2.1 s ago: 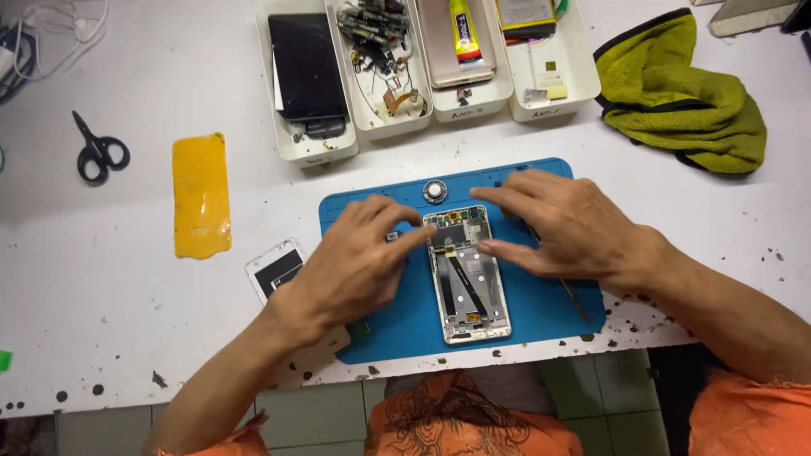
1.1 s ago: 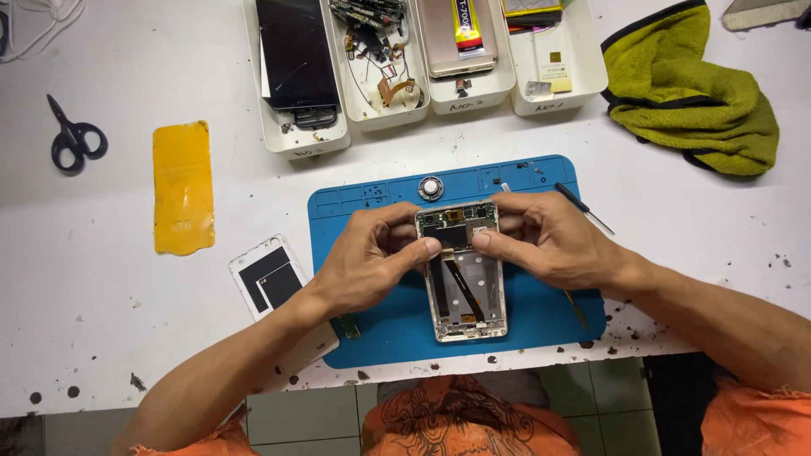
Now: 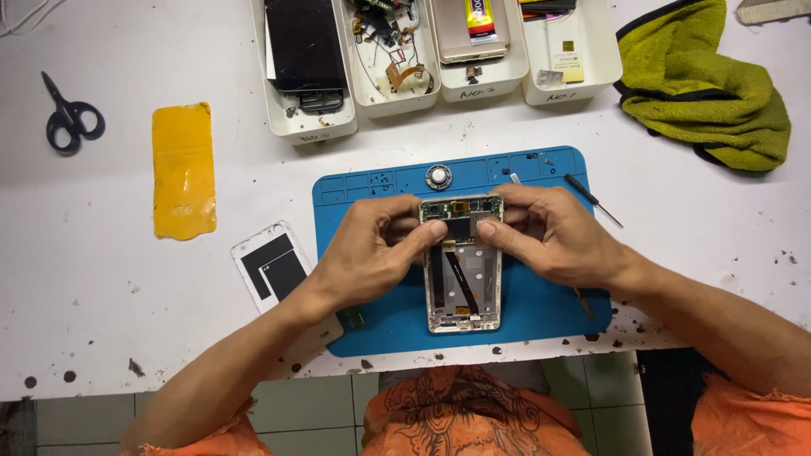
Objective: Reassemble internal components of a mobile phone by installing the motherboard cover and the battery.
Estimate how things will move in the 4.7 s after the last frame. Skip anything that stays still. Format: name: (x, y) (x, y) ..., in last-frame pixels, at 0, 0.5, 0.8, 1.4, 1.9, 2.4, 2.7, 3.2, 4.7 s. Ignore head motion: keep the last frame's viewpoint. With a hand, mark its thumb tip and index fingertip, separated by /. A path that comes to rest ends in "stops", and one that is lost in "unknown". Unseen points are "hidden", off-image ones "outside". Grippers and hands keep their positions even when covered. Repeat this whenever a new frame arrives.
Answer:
black motherboard cover: (380, 238) (380, 238) (374, 243) (371, 211) (384, 195) (425, 195) (441, 207) (456, 213) (488, 159)
left hand: (435, 226)/(437, 236) (361, 252)/(351, 191) (370, 269)/(368, 218) (366, 237)/(365, 183) (380, 222)/(378, 173) (416, 223)/(416, 174) (435, 228)/(436, 184) (400, 195)/(403, 176) (426, 256)/(438, 226)
right hand: (492, 225)/(474, 215) (479, 241)/(464, 181) (476, 242)/(463, 176) (476, 242)/(459, 190) (475, 253)/(453, 227) (486, 216)/(479, 150) (474, 231)/(461, 178) (487, 236)/(480, 180) (518, 187)/(518, 128)

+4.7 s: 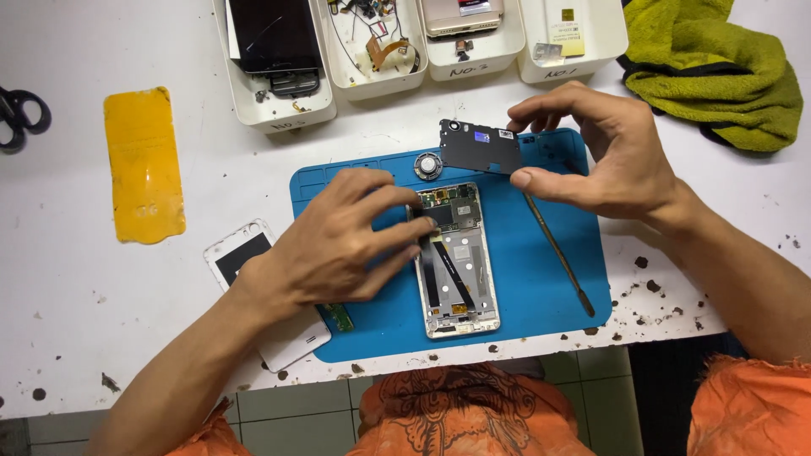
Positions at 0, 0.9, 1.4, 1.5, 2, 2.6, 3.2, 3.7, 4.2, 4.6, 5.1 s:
left hand: (417, 255)/(429, 222) (428, 261)/(439, 227) (388, 241)/(423, 221) (388, 247)/(418, 224) (387, 233)/(416, 213) (416, 234)/(424, 207) (445, 277)/(455, 222) (402, 203)/(409, 191) (449, 291)/(461, 236) (448, 288)/(458, 237) (421, 231)/(416, 217)

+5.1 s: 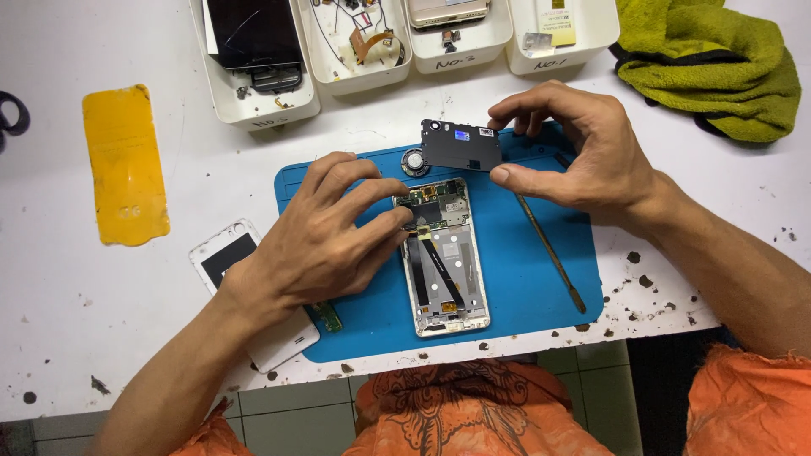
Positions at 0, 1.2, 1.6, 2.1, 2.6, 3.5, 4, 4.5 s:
black motherboard cover: (461, 146) (461, 146) (448, 182) (434, 207) stops
left hand: (407, 229)/(402, 215) (395, 290)/(420, 279) (381, 280)/(405, 267) (406, 238)/(403, 189) (403, 236)/(404, 187) (407, 234)/(405, 196) stops
right hand: (498, 174)/(495, 114) (495, 175)/(494, 116) (480, 206)/(479, 145) (464, 231)/(458, 175) (462, 233)/(453, 177) (460, 230)/(452, 176) stops

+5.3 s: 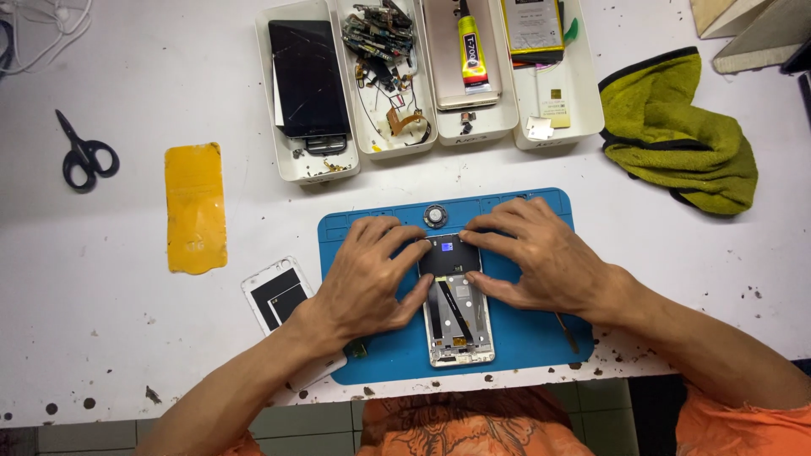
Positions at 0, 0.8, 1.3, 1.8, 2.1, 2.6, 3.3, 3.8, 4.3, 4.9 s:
left hand: (429, 274)/(429, 247) (427, 275)/(434, 239) (427, 278)/(436, 239) (427, 278)/(432, 227) (424, 272)/(430, 223) (428, 276)/(436, 236) (424, 256)/(443, 243) (427, 260)/(439, 244) (425, 245)/(437, 244) (427, 250)/(442, 256)
right hand: (469, 273)/(465, 241) (468, 272)/(460, 238) (470, 271)/(460, 225) (479, 278)/(465, 221) (475, 263)/(452, 228) (467, 278)/(449, 227) (464, 242)/(447, 237) (464, 238)/(445, 232) (464, 237)/(445, 239) (462, 237)/(444, 248)

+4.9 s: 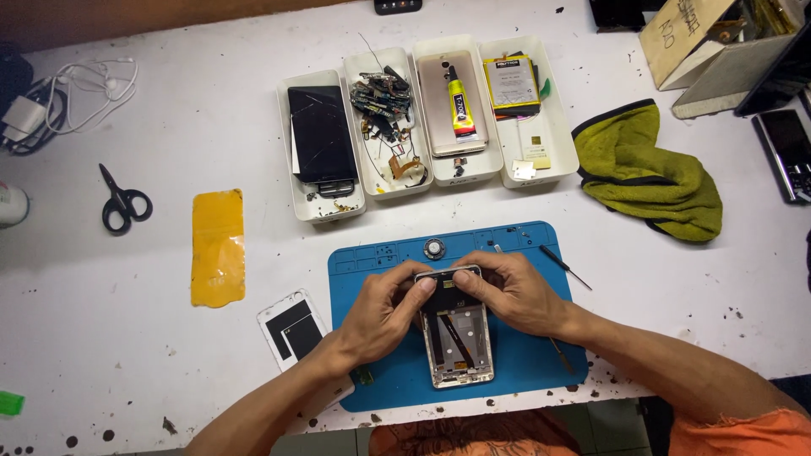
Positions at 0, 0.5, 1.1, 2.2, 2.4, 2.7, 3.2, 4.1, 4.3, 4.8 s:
left hand: (427, 279)/(441, 284) (428, 285)/(440, 284) (433, 297)/(444, 279) (428, 279)/(443, 286) (427, 278)/(440, 287) (429, 282)/(440, 287) (436, 320)/(446, 274) stops
right hand: (458, 267)/(443, 277) (454, 269)/(439, 276) (452, 278)/(440, 270) (455, 271)/(447, 285) (455, 271)/(443, 285) (454, 273)/(435, 285) (460, 301)/(457, 273) (461, 301)/(460, 270) (460, 307)/(459, 276) (462, 308)/(456, 283)

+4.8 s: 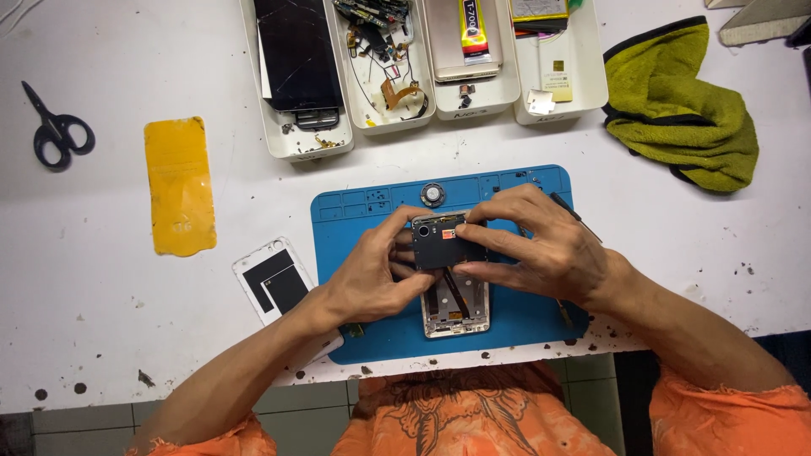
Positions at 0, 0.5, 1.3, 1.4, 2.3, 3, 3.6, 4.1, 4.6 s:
left hand: (432, 275)/(445, 222) (434, 275)/(445, 224) (438, 276)/(445, 226) (443, 281)/(446, 228) (437, 246)/(446, 243) (435, 245)/(442, 233) (444, 273)/(448, 230) (443, 274)/(447, 231) (431, 244)/(438, 238)
right hand: (463, 263)/(459, 236) (464, 257)/(461, 231) (467, 254)/(456, 232) (466, 253)/(456, 234) (476, 231)/(463, 227) (466, 258)/(461, 221) (469, 260)/(461, 228) (468, 255)/(458, 226) (459, 257)/(452, 215)

